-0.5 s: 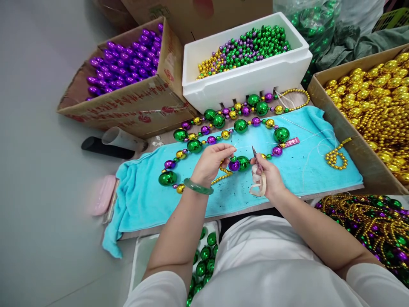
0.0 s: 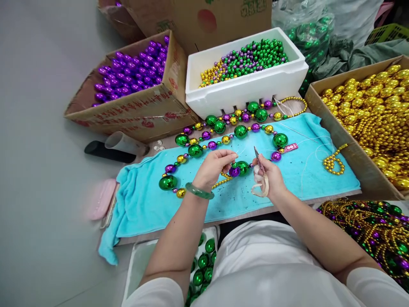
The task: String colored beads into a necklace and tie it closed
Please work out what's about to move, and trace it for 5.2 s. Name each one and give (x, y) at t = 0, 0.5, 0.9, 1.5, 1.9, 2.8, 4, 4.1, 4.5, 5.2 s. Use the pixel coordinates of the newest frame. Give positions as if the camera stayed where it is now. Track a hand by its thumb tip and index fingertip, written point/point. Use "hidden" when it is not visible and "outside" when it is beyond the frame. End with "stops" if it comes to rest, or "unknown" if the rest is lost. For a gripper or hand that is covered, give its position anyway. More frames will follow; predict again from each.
green, purple and gold bead necklace: (226, 140) (223, 140) (221, 141) (206, 149) (215, 145) stops
pink thread snips with cord loop: (259, 160) (297, 158) (304, 164) stops
left hand: (240, 157)/(236, 159) (236, 154)/(234, 157) (238, 156)/(235, 157) (121, 111)/(124, 117) (222, 156)/(223, 158) (229, 172)/(234, 170) (226, 159)/(231, 165) (227, 164)/(232, 161) (232, 174)/(237, 165) (232, 168)/(235, 172)
right hand: (258, 152)/(254, 163) (294, 157)/(297, 153) (231, 161)/(230, 162) outside (254, 148)/(257, 148) (240, 171)/(241, 175) (235, 169)/(232, 171) (235, 172)/(236, 175) (235, 172)/(237, 169) (233, 170)/(236, 171)

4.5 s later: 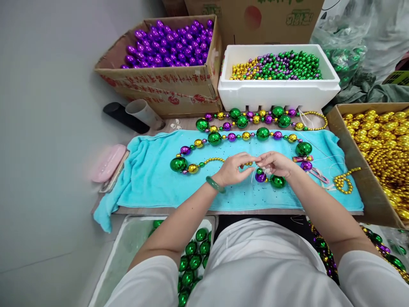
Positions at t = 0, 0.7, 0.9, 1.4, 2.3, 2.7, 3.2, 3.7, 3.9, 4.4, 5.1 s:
left hand: (254, 168)/(260, 161) (256, 162)/(257, 166) (259, 163)/(257, 169) (257, 161)/(254, 167) (251, 162)/(248, 165) (251, 167)/(252, 173) (245, 171)/(250, 171) (245, 162)/(245, 164) (242, 162)/(241, 162) (248, 158)/(248, 161) (255, 161)/(254, 166)
right hand: (259, 166)/(260, 165) (257, 164)/(258, 166) (258, 164)/(257, 167) (259, 165)/(256, 166) (251, 179)/(249, 180) (252, 168)/(244, 166) (261, 163)/(263, 163) (269, 168)/(270, 168) (271, 163)/(274, 162) (258, 151)/(264, 152) (259, 158)/(262, 155)

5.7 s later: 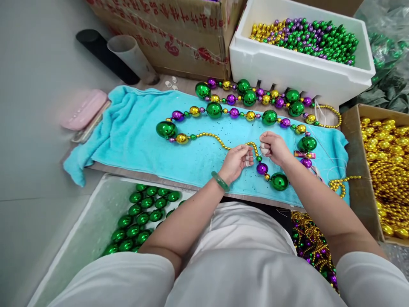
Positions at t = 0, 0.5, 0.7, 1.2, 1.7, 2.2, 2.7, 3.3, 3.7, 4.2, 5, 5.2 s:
left hand: (250, 148)/(251, 150) (258, 161)/(256, 164) (256, 161)/(257, 165) (256, 151)/(256, 156) (256, 151)/(251, 155) (261, 161)/(254, 157) (259, 162)/(258, 166) (259, 166)/(256, 167) (259, 170)/(256, 172) (259, 165)/(258, 167) (250, 163)/(250, 167) (248, 163)/(248, 167)
right hand: (259, 140)/(264, 139) (257, 144)/(263, 143) (256, 143)/(265, 142) (258, 147)/(263, 145) (265, 143)/(269, 142) (256, 148)/(260, 147) (259, 146)/(264, 145) (240, 185)/(238, 184) (240, 191)/(239, 190) (261, 169)/(251, 164) (266, 160)/(267, 162) (270, 155)/(271, 157)

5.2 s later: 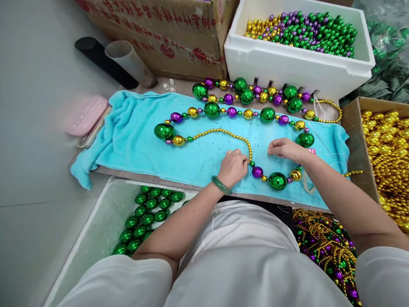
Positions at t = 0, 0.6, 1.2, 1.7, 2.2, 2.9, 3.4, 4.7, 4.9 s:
left hand: (247, 161)/(247, 165) (241, 158)/(237, 165) (252, 155)/(251, 149) (252, 155)/(252, 155) (250, 156)/(250, 155) (245, 157)/(251, 152) (247, 155)/(254, 147) (233, 162)/(237, 165) (231, 164)/(235, 167)
right hand: (269, 153)/(270, 154) (268, 151)/(269, 154) (258, 150)/(258, 154) (251, 145)/(249, 148) (253, 155)/(253, 158) (252, 153)/(250, 154) (246, 158)/(245, 157) (267, 159)/(266, 161) (270, 160)/(270, 161)

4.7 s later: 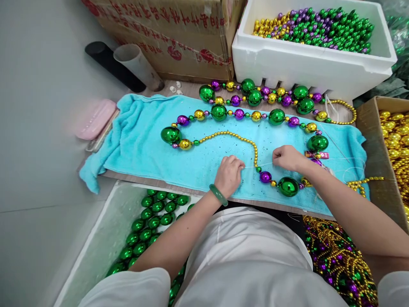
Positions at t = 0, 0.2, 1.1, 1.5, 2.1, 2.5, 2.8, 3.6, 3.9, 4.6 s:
left hand: (241, 166)/(245, 169) (239, 168)/(243, 171) (256, 152)/(255, 157) (258, 157)/(257, 161) (263, 159)/(264, 165) (260, 156)/(263, 159) (260, 157)/(262, 160) (254, 163)/(259, 151) (257, 164)/(261, 158) (247, 163)/(248, 169)
right hand: (277, 163)/(276, 165) (280, 164)/(280, 166) (260, 160)/(261, 159) (263, 160)/(265, 158) (259, 154)/(258, 151) (260, 148)/(256, 139) (257, 163)/(257, 158) (264, 163)/(261, 168) (260, 163)/(262, 165) (274, 163)/(274, 165)

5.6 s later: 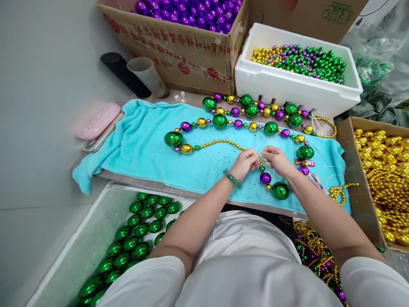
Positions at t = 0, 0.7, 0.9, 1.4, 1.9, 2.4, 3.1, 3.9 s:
green, purple and gold bead necklace: (253, 127) (242, 136) (238, 132) (258, 138) (270, 152) (273, 141) (285, 137) (271, 133)
pink thread snips with cord loop: (316, 181) (316, 181) (316, 181) (316, 181) (316, 181) (316, 181) (316, 181) (325, 176)
left hand: (260, 156)/(255, 161) (273, 150)/(269, 130) (269, 139)/(265, 129) (266, 136)/(268, 127) (256, 158)/(252, 157) (263, 142)/(262, 136) (292, 168)/(288, 169) (290, 157)/(281, 160)
right hand: (258, 153)/(265, 155) (262, 120)/(268, 127) (249, 104)/(258, 111) (311, 76)/(309, 94) (324, 141)/(321, 145) (316, 144)/(314, 148) (313, 148)/(307, 149) (323, 176)/(321, 177)

